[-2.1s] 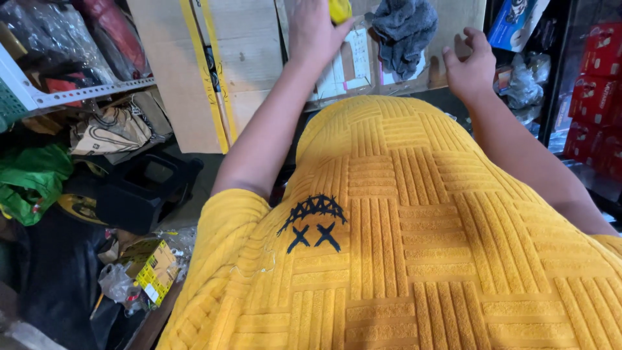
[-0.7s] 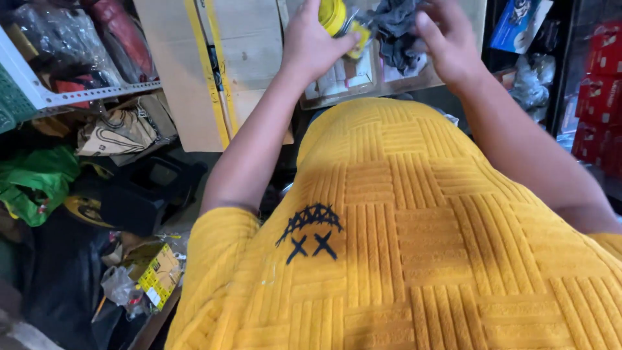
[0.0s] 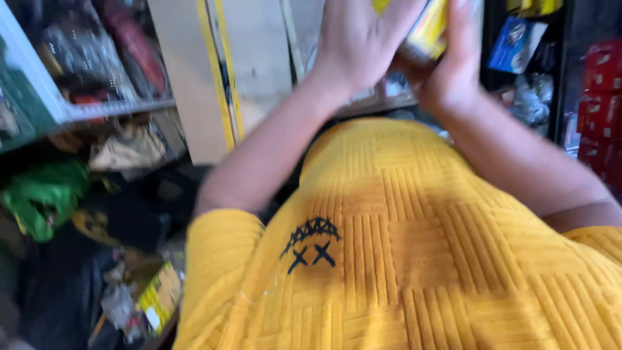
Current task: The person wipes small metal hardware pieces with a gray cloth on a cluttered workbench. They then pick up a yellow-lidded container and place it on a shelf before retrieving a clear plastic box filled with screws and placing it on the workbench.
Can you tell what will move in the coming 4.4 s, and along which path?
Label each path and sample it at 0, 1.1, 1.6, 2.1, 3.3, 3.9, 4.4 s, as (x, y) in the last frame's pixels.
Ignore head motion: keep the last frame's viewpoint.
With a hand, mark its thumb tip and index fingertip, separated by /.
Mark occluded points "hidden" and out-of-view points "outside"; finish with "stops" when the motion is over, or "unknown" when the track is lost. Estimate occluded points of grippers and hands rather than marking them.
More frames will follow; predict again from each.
yellow-lidded clear jar: (423, 29) (562, 61) outside outside outside outside outside
right hand: outside/(403, 8) (574, 49)/(509, 74) outside outside outside outside outside

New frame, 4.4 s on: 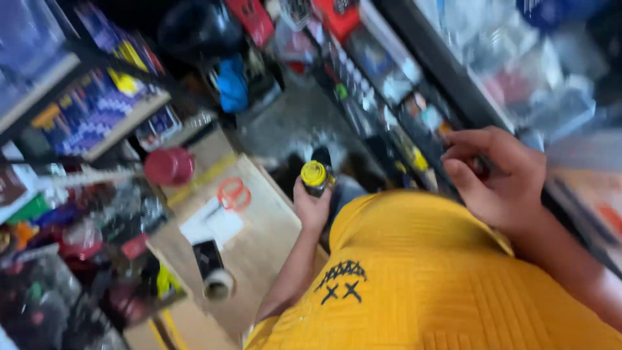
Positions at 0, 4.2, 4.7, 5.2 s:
yellow-lidded clear jar: (315, 177) outside stops
left hand: (330, 182)/(305, 171) outside outside outside

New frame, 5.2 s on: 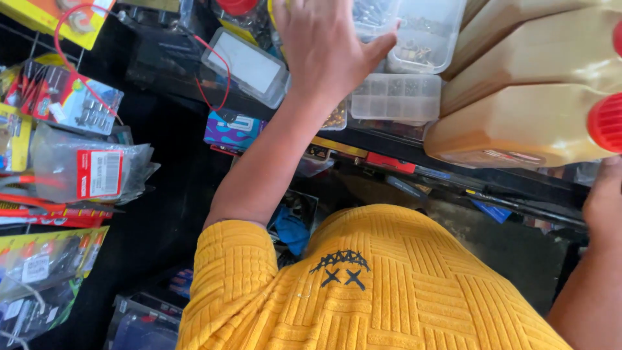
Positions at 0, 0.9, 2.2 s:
clear plastic box of screws: (375, 16) (360, 41) outside
left hand: (401, 25)/outside (388, 92)/(300, 17) (329, 46)/(332, 29)
right hand: (616, 151)/(610, 137) (607, 160)/(606, 161) (584, 152)/(600, 152)

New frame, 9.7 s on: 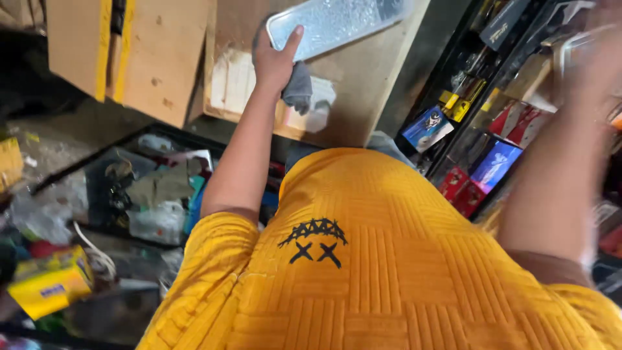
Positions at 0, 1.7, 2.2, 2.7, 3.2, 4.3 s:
clear plastic box of screws: (335, 22) (347, 58) (339, 64) (339, 64) (321, 70) (367, 101)
gray cloth: (296, 87) (296, 87) (296, 87) (296, 87) (296, 87) (281, 77)
left hand: (299, 29)/(282, 23) (323, 19)/(311, 25) (321, 20)/(312, 26) (327, 26)/(314, 19) (285, 132)/(285, 121) (252, 75)/(250, 69)
right hand: (603, 22)/(607, 3) (350, 10)/(363, 31) (350, 12)/(366, 28) (349, 39)/(364, 44) (343, 69)/(352, 60) (387, 89)/(383, 102)

